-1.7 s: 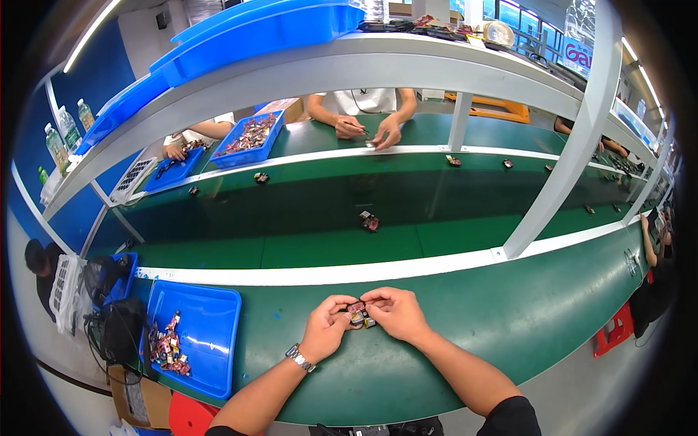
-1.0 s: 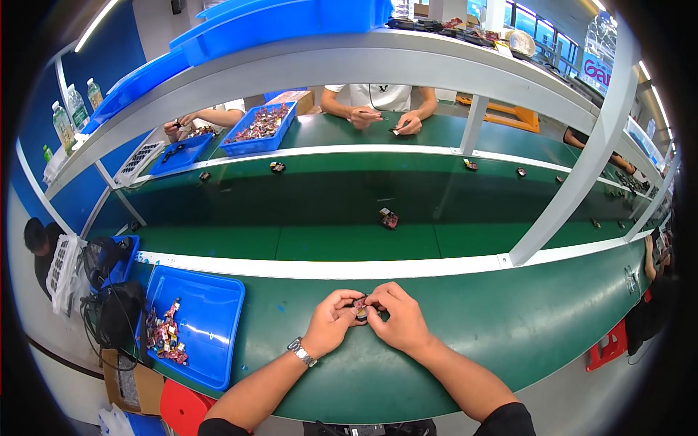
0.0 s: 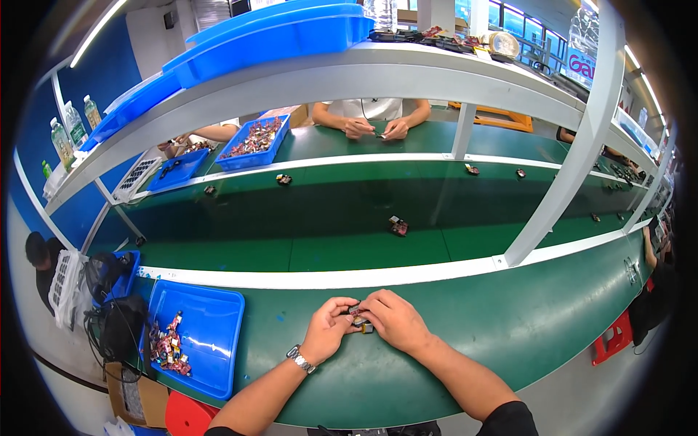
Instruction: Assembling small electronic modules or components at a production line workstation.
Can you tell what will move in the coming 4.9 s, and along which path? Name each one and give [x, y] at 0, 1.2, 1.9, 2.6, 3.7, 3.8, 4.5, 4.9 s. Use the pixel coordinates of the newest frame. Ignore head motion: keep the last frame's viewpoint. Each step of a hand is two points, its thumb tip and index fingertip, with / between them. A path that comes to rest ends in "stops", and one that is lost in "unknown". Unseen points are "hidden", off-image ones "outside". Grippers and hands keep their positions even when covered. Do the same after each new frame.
small black module with red circuit board: [359, 318] [359, 320] [354, 319] [354, 320] [342, 317] stops
left hand: [351, 315]/[356, 303] [352, 319]/[357, 308] [349, 316]/[354, 304] [348, 318]/[354, 304] [339, 318]/[346, 305] stops
right hand: [367, 315]/[365, 308] [366, 313]/[367, 307] [361, 319]/[357, 308] [363, 314]/[358, 309] [353, 322]/[350, 312] [355, 322]/[350, 311] [353, 319]/[351, 312] [351, 316]/[350, 309]

